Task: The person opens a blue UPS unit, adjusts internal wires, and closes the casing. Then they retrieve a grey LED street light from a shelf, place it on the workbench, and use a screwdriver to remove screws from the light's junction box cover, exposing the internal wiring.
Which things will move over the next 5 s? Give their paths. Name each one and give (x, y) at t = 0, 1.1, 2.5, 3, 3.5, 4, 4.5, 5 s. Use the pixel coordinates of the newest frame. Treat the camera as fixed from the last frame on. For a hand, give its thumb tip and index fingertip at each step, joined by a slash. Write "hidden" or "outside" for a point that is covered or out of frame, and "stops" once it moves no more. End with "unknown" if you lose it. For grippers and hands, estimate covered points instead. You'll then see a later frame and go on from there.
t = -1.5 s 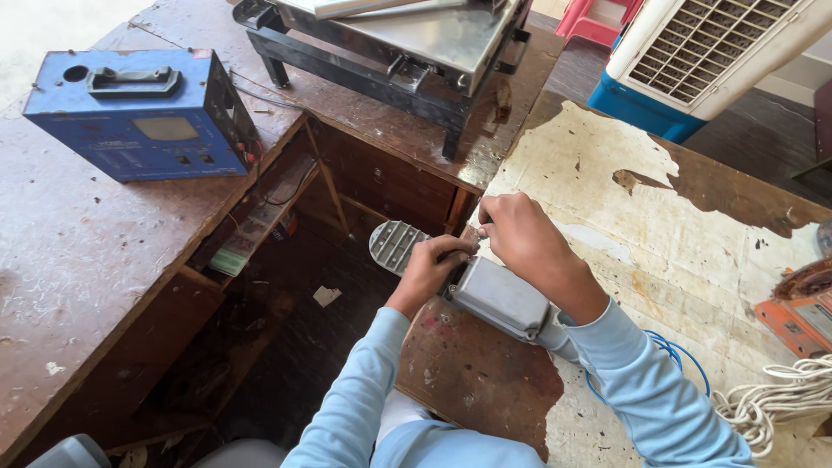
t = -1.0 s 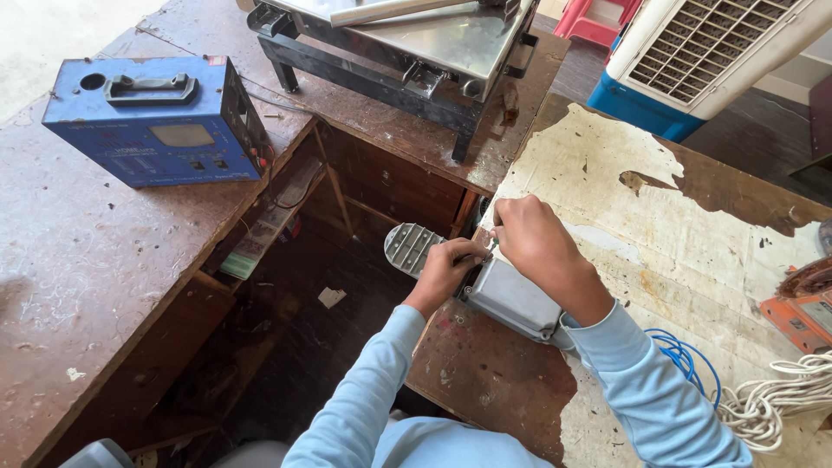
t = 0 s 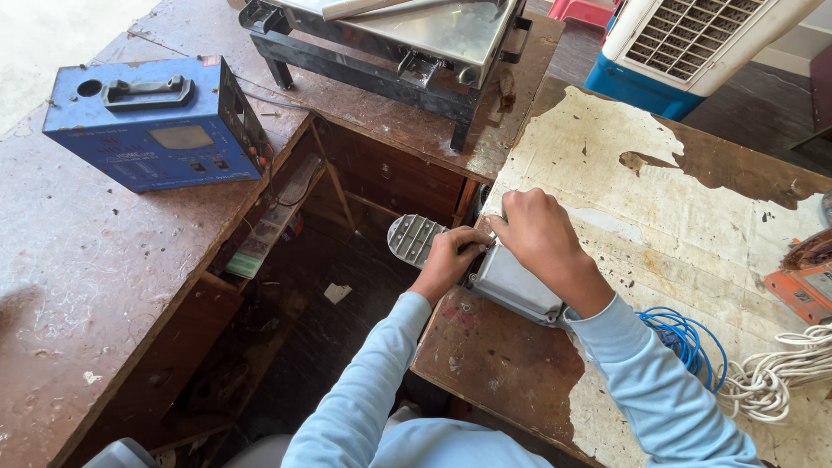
green-handled screwdriver: (494, 234) hidden (495, 225) (496, 222) stops
right hand: (485, 215)/(512, 214) (481, 217)/(498, 209) (486, 221)/(504, 222) (476, 208)/(495, 211) (478, 229)/(491, 217) (484, 226)/(486, 198) (499, 229)/(486, 225) (492, 239)/(507, 209)

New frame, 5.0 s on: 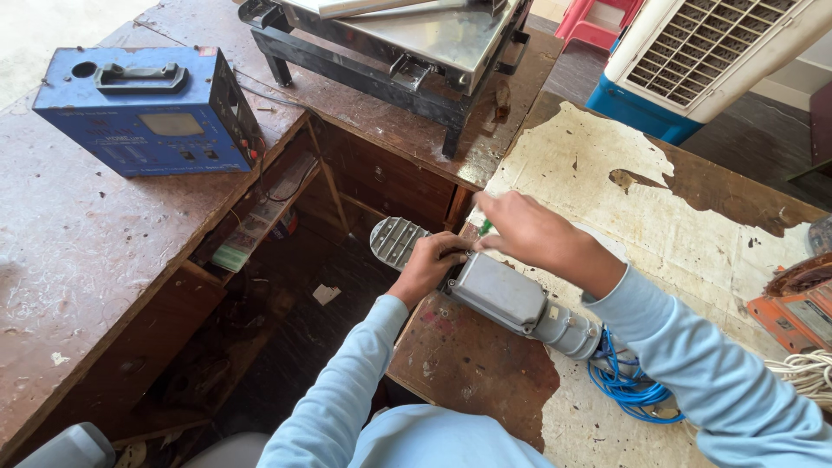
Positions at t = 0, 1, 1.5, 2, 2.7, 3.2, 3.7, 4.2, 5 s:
green-handled screwdriver: (484, 229) (488, 225) (480, 250) (468, 250) hidden hidden (460, 264) (466, 265) (462, 260)
left hand: (484, 248)/(491, 230) (474, 245)/(492, 228) (461, 273)/(472, 259) (459, 283)/(466, 279) (468, 298)/(464, 278) (466, 294)/(469, 275) (466, 292)/(468, 278) (466, 294)/(466, 281) (471, 293)/(474, 275)
right hand: (473, 245)/(490, 217) (486, 227)/(478, 223) (483, 259)/(470, 255) (469, 260)/(467, 258) (455, 263)/(456, 260) (447, 256)/(459, 253) (451, 254)/(474, 249) (460, 255)/(485, 256) (456, 267)/(449, 225)

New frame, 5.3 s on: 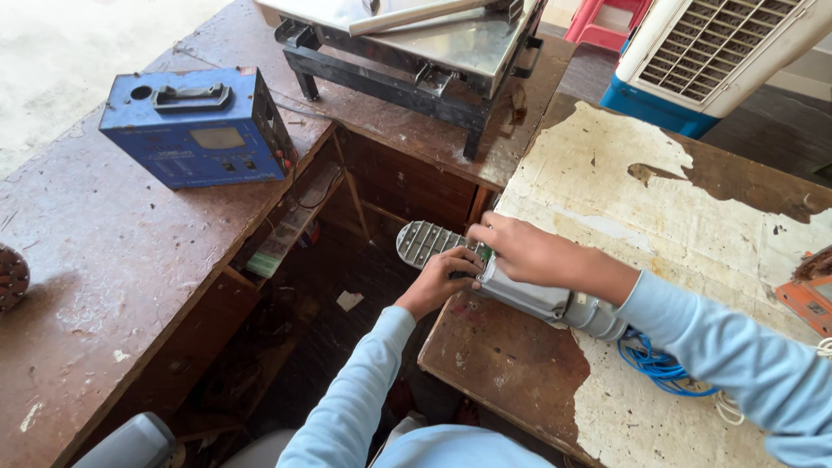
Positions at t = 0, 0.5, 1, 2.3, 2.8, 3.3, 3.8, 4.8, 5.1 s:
grey LED street light: (514, 289) (512, 289) (514, 289) (527, 300) (527, 300) (525, 296) stops
grey junction box cover: (525, 289) (525, 289) (526, 274) (590, 237) (581, 243) (585, 238) stops
green-handled screwdriver: (484, 252) (493, 240) (503, 228) (597, 217) (584, 229) (573, 248) (564, 259) (573, 272) (563, 277)
left hand: (499, 285)/(502, 267) (496, 280)/(500, 264) (499, 252)/(500, 250) (565, 211)/(566, 213) (563, 222)/(551, 218) (524, 298)/(550, 290) (545, 285)/(546, 254) (510, 322)/(527, 263) (511, 318)/(522, 266)
right hand: (493, 252)/(467, 241) (474, 246)/(489, 246) (491, 235)/(487, 230) (595, 208)/(592, 206) (582, 222)/(578, 219) (561, 244)/(565, 235) (556, 262)/(561, 252) (570, 277)/(562, 265) (555, 285)/(556, 277)

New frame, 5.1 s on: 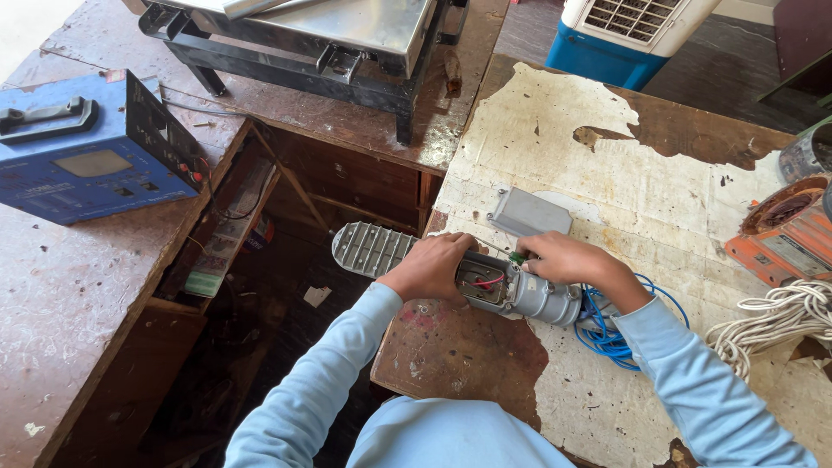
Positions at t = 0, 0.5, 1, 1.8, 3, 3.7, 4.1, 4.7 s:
grey LED street light: (477, 279) (473, 281) (469, 278) (471, 278) (507, 327) (510, 317) (510, 306) (510, 292)
green-handled screwdriver: (515, 257) (497, 256) (494, 256) (498, 253) (547, 276) (544, 274) (551, 260) (532, 244)
left hand: (467, 307)/(473, 250) (458, 259)/(443, 225) (436, 303)/(447, 230) (442, 306)/(452, 228) (450, 329)/(435, 310) (464, 313)/(462, 291) (473, 285)/(440, 276) (491, 258)/(448, 249)
right hand: (507, 268)/(508, 257) (482, 269)/(494, 249) (467, 267)/(476, 246) (478, 258)/(491, 251) (521, 268)/(530, 281) (513, 263)/(521, 272) (518, 249)/(525, 255) (521, 234)/(531, 236)

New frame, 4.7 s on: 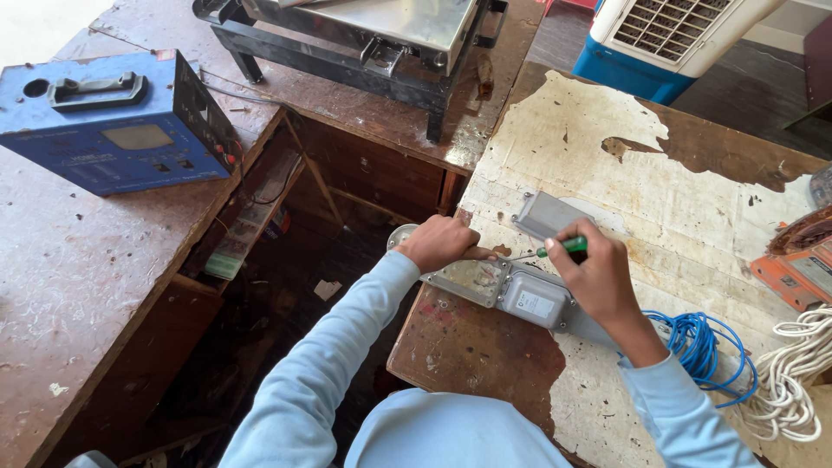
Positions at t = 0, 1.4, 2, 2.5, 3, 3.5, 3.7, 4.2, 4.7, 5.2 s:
green-handled screwdriver: (556, 248) (531, 229) (525, 226) (512, 226) (508, 228) (507, 215) (504, 219) (497, 231) (490, 242) hidden
left hand: (515, 259)/(470, 248) (497, 250)/(517, 243) (496, 248)/(516, 242) (530, 242)/(531, 234) (525, 243)/(525, 237) (521, 243)/(524, 229) (520, 246)/(519, 231) (522, 241)/(523, 224) (532, 247)/(525, 224) (535, 243)/(526, 235)
right hand: (546, 237)/(556, 241) (512, 225)/(529, 223) (504, 219)/(522, 222) (496, 231)/(509, 217) (494, 241)/(511, 233) (484, 190)/(492, 196) (485, 177)/(490, 207) (474, 208)/(490, 198) (489, 234)/(482, 225) (500, 236)/(490, 231)

